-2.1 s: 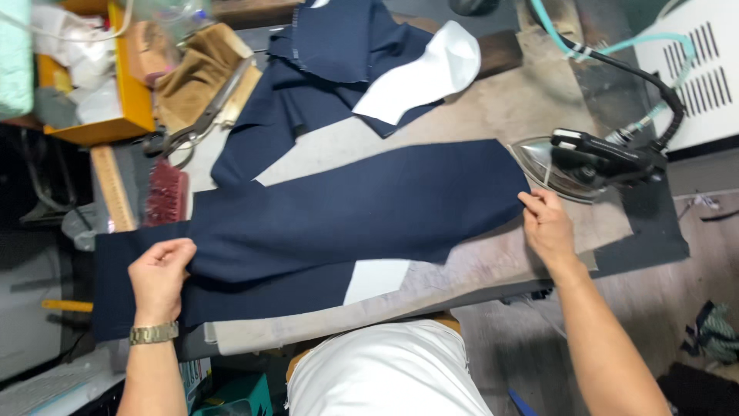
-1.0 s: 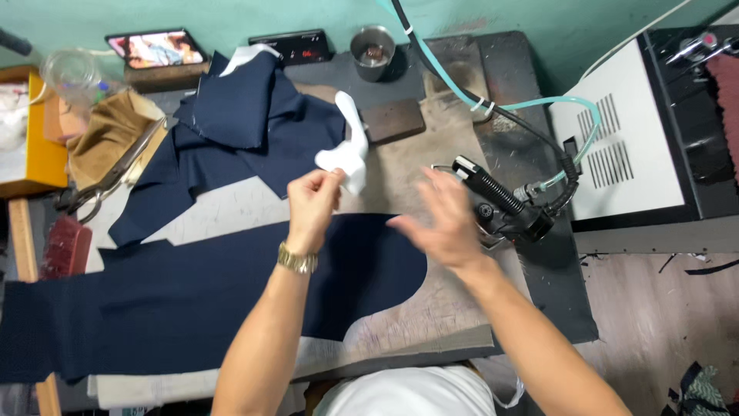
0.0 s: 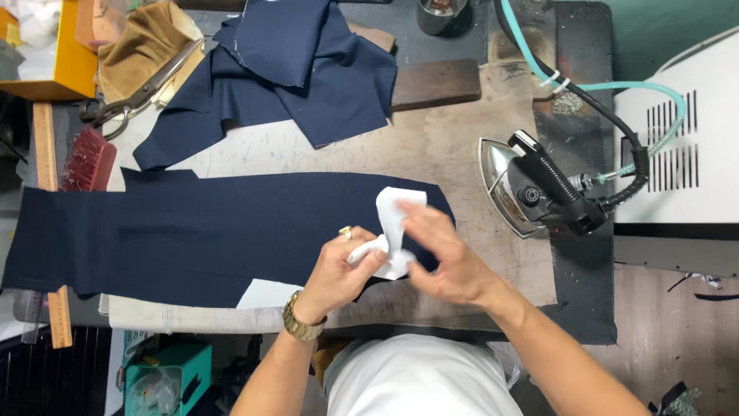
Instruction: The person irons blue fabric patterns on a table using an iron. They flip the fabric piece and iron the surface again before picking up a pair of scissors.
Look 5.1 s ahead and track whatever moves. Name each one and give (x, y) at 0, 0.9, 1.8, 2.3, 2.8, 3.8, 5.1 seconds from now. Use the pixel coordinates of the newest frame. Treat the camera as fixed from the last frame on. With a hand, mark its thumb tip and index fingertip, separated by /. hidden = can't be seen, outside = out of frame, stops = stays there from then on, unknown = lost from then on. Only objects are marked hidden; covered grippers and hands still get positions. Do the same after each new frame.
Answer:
white curved interfacing piece: (393, 229) (370, 209) (406, 241) (417, 237) (424, 236) (424, 236) (416, 239)
left hand: (383, 252)/(377, 266) (338, 229)/(332, 234) (344, 267)/(334, 264) (390, 241)/(393, 220) (420, 232)/(419, 203) (384, 228)/(385, 201) (177, 284)/(165, 287)
right hand: (407, 253)/(402, 212) (393, 177)/(391, 169) (441, 234)/(455, 217) (446, 228)/(462, 214) (464, 218)/(476, 211) (465, 224)/(470, 210) (432, 256)/(442, 245)

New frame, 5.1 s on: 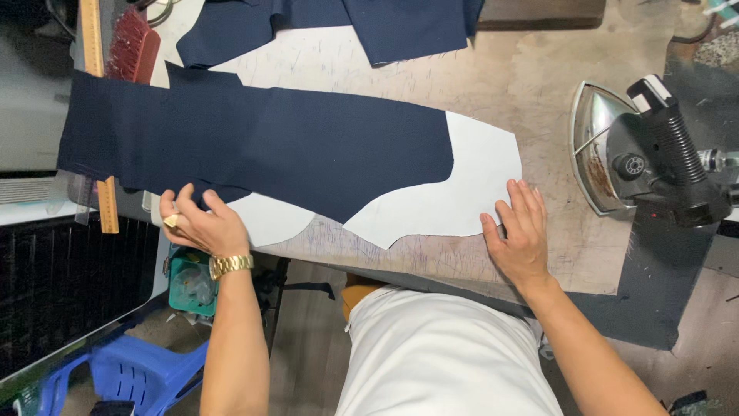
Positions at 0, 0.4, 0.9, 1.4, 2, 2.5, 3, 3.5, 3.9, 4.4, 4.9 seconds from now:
steam iron with black handle: (641, 156) (641, 156) (641, 156) (641, 156) (641, 156) (532, 172) (482, 148) (503, 137) (583, 136) (483, 189) (496, 199)
left hand: (212, 195)/(200, 195) (388, 231)/(393, 209) (395, 232)/(401, 205) (475, 203)/(490, 171) (463, 200)/(478, 168) (297, 204)/(288, 185) (274, 208)/(266, 195) (272, 209)/(263, 197) stops
right hand: (481, 216)/(496, 206) (484, 214)/(498, 204) (497, 209)/(505, 201) (605, 198)/(600, 185) (655, 174)/(685, 145) (529, 140)/(549, 134) (455, 126)/(501, 130) (483, 113)/(524, 122) (572, 93)/(591, 115) (460, 185)/(495, 183) (481, 202)/(516, 194)

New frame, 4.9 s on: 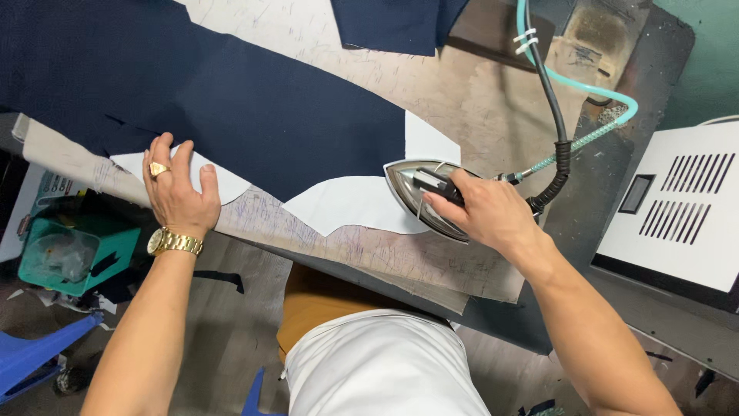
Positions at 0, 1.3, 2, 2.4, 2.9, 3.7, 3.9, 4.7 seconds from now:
steam iron with black handle: (441, 196) (362, 196) (336, 201) (286, 228) (329, 208) (424, 194) (443, 218) (428, 133)
left hand: (209, 165)/(191, 144) (202, 163)/(187, 145) (199, 162)/(186, 143) (182, 164)/(179, 144) (180, 167)/(179, 148) (187, 168)/(183, 149) (195, 165)/(190, 148) (196, 165)/(191, 150)
right hand: (430, 194)/(460, 193) (337, 206)/(369, 194) (303, 219)/(337, 206) (247, 256)/(276, 239) (299, 199)/(342, 208) (415, 174)/(449, 192) (423, 227)/(456, 224) (410, 103)/(446, 126)

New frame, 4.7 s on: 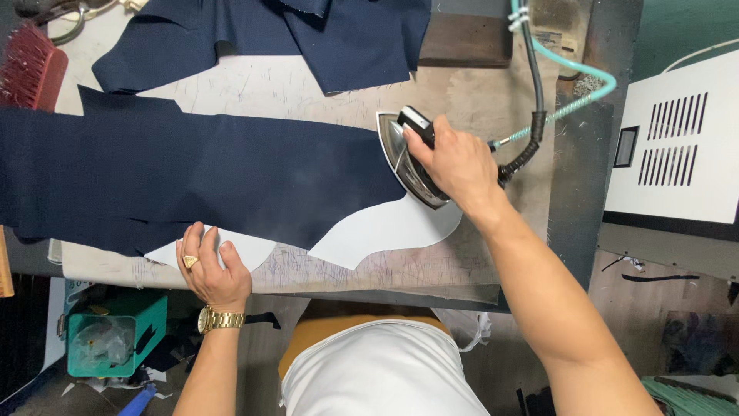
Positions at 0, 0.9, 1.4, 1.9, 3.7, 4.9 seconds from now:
steam iron with black handle: (425, 156) (470, 194) (426, 183) (431, 167) (476, 165) (430, 168)
left hand: (224, 243)/(215, 231) (224, 240)/(215, 228) (225, 237)/(218, 226) (235, 230)/(222, 220) (245, 225)/(225, 215) (231, 228)/(222, 218)
right hand: (404, 137)/(440, 146) (460, 186)/(486, 189) (404, 178)/(431, 185) (381, 176)/(413, 171) (427, 160)/(456, 169) (391, 180)/(426, 185)

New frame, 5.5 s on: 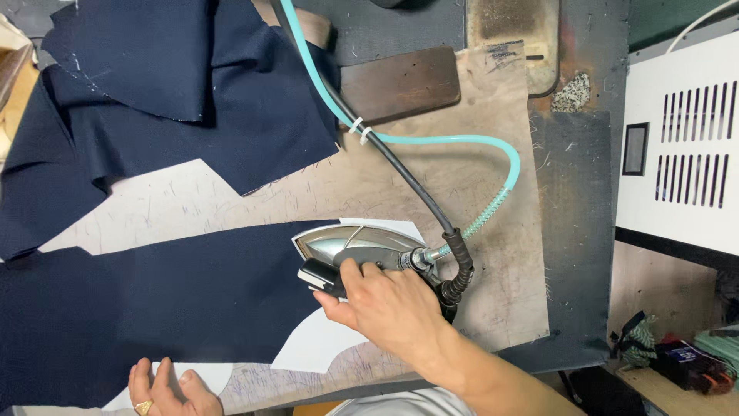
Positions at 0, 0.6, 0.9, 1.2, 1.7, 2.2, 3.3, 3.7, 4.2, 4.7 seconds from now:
long navy fabric sleeve piece: (127, 306) (127, 306) (127, 306) (127, 306) (127, 306) (127, 306) (105, 347) (114, 316) (106, 309) (59, 368)
white curved interfacing piece: (318, 341) (318, 341) (318, 341) (318, 341) (318, 341) (318, 341) (318, 341) (374, 343) (374, 310) (367, 309)
steam iron with black handle: (364, 263) (390, 239) (389, 235) (390, 233) (387, 238) (396, 241) stops
tan scorched pressing cloth: (14, 81) (14, 81) (14, 81) (14, 81) (14, 81) (14, 81) (14, 81) (14, 81) (14, 81) outside
left hand: (182, 373)/(165, 360) (176, 382)/(163, 367) (177, 379)/(165, 366) (177, 378)/(164, 365) (175, 380)/(162, 368) outside (203, 363)/(191, 366) (196, 316)/(183, 321) outside outside
right hand: (319, 295)/(363, 286) (359, 278)/(400, 252) (359, 269)/(401, 243) (358, 266)/(397, 237) (357, 274)/(394, 244) (309, 349)/(312, 348) (289, 413)/(295, 405) (308, 342)/(308, 317) (324, 337)/(340, 310) (260, 398)/(274, 360)

